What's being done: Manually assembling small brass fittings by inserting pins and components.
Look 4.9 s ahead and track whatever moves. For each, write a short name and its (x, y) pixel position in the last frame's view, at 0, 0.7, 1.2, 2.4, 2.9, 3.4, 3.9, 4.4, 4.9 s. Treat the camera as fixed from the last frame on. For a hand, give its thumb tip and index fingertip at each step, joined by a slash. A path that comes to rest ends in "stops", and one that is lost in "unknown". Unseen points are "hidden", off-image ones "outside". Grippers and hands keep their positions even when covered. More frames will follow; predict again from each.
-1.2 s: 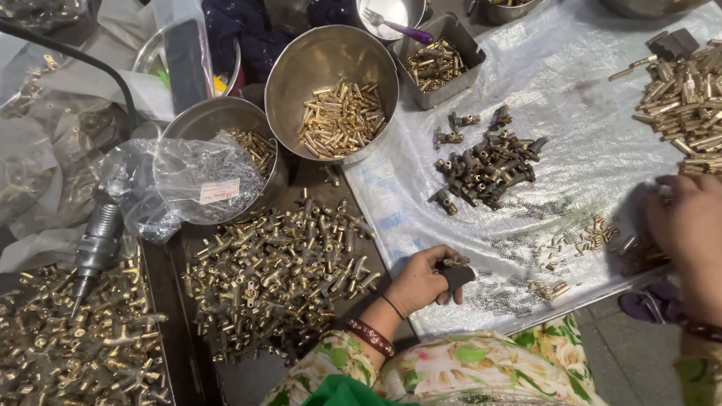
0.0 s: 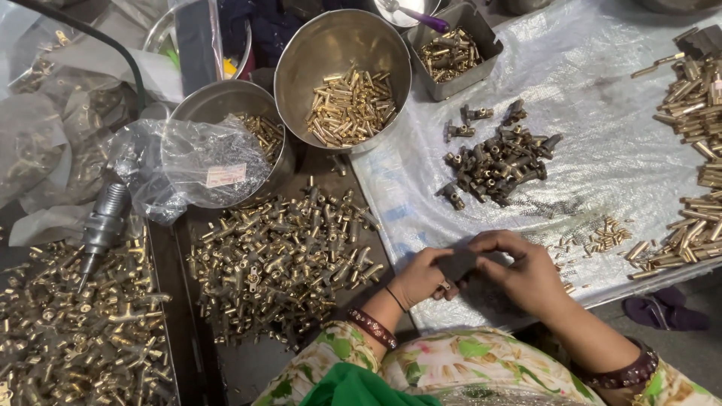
dark T-shaped brass fitting: (452, 197) (452, 197) (452, 197) (454, 202) (462, 245) (470, 252) (462, 254) (463, 259) (464, 261)
left hand: (461, 265)/(466, 275) (455, 253)/(465, 271) (450, 234)/(461, 263) (449, 253)/(463, 256) (466, 259)/(480, 255) (471, 269)/(483, 251) (469, 271)/(471, 258) (476, 270)/(484, 267) (467, 278)/(474, 268)
right hand: (477, 261)/(475, 251) (553, 224)/(555, 215) (515, 243)/(516, 233) (455, 211)/(462, 199) (592, 203)/(596, 193) (527, 224)/(521, 205) (584, 214)/(595, 190) (663, 181)/(667, 185) (481, 254)/(473, 253)

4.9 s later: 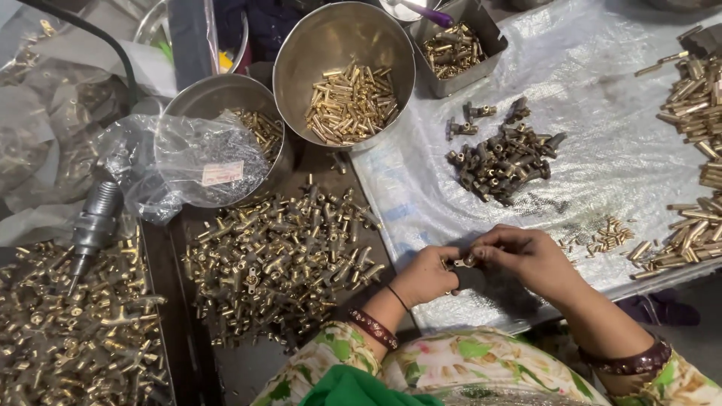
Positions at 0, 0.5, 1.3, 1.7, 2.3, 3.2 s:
left hand: (469, 277)/(475, 267) (466, 254)/(475, 268) (454, 235)/(468, 258) (455, 245)/(464, 253) (454, 241)/(463, 254) (452, 235)/(462, 249)
right hand: (483, 254)/(475, 252) (570, 241)/(568, 226) (484, 261)/(483, 250) (471, 267)/(473, 258) (468, 269)/(467, 257) (468, 262)/(470, 253)

